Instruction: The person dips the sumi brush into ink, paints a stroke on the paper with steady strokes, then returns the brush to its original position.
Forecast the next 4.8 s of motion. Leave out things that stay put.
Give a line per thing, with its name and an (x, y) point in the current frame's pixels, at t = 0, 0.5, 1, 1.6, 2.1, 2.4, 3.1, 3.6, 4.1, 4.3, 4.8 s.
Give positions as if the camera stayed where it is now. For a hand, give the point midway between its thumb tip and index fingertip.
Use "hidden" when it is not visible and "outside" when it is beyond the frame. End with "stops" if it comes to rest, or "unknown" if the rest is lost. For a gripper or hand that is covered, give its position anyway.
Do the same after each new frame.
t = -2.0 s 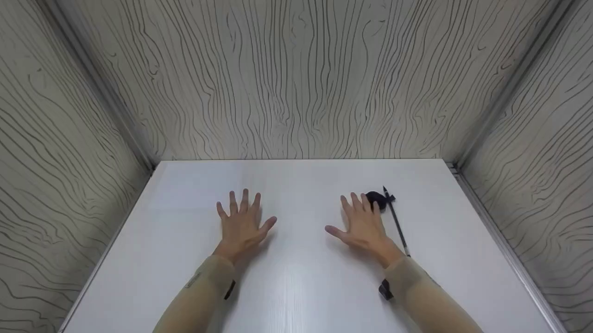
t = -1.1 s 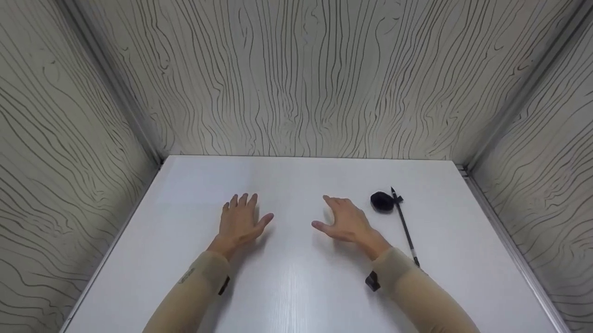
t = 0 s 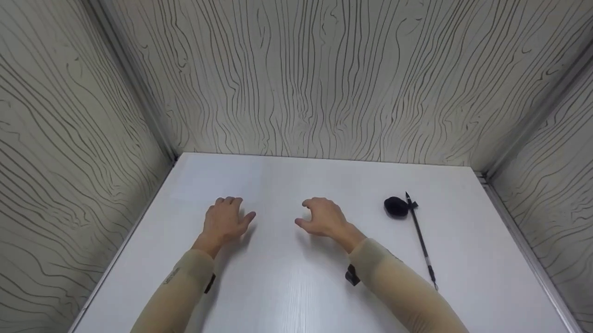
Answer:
white sheet of paper: (219, 179) (219, 179) (219, 179) (217, 176) (218, 175) (218, 177) (220, 179) (225, 183) (234, 187) (238, 188) (246, 190)
left hand: (255, 215) (242, 212) (233, 210) (227, 209) (228, 211) (228, 213) (230, 217) (234, 222) (244, 226) (247, 227) (254, 228)
right hand: (307, 220) (291, 213) (271, 214) (256, 221) (251, 221) (253, 223) (256, 225) (262, 228) (265, 228) (268, 228) (276, 229)

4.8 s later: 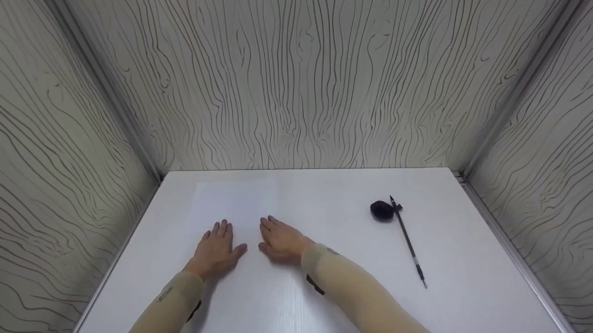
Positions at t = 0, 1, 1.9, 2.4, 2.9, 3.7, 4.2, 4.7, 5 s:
white sheet of paper: (234, 204) (256, 208) (280, 212) (293, 216) (303, 220) (308, 229) (311, 234) stops
left hand: (245, 243) (266, 249) (289, 257) (301, 263) (295, 266) (294, 273) (294, 275) unknown
right hand: (267, 242) (290, 250) (316, 256) (330, 262) (343, 269) (351, 283) (355, 286) (381, 263) (399, 251)

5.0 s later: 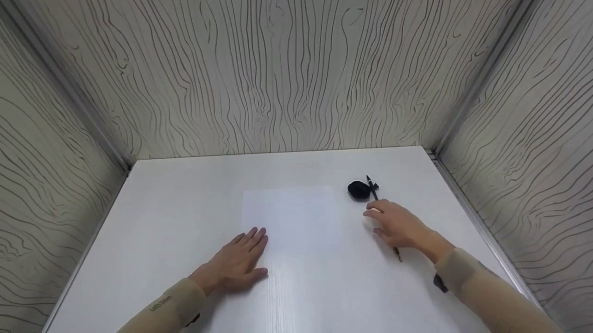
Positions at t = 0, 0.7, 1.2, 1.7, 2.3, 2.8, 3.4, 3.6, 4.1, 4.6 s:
dark sumi brush: (383, 216) (383, 216) (383, 216) (376, 215) (372, 209) (369, 202) (373, 184) (378, 177) (389, 162) (396, 161)
right hand: (376, 229) (389, 223) (388, 225) (383, 228) (378, 219) (374, 212) (377, 191) (384, 182) (393, 167) (399, 168)

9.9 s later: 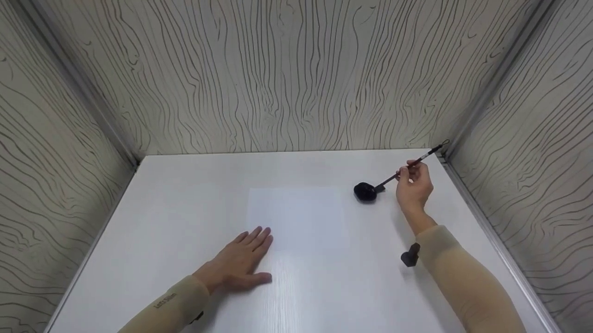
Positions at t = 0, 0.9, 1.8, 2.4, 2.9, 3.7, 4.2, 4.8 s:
dark sumi brush: (408, 167) (414, 167) (413, 166) (420, 165) (414, 166) (417, 165) (418, 171) (425, 169)
right hand: (411, 173) (421, 170) (420, 170) (427, 168) (421, 168) (424, 167) (424, 173) (431, 173)

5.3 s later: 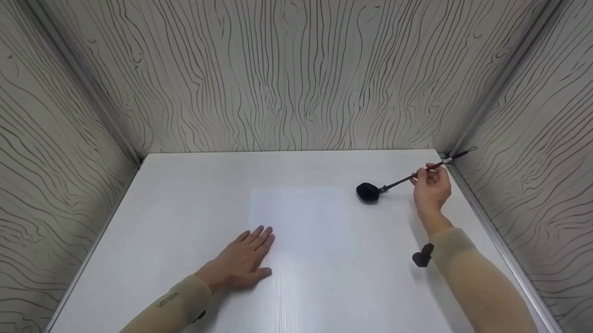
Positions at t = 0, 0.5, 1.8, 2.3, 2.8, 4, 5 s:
dark sumi brush: (423, 171) (428, 169) (421, 160) (400, 153) (378, 156) (326, 166) (298, 174)
right hand: (429, 175) (437, 172) (428, 162) (402, 157) (383, 156) (333, 168) (305, 177)

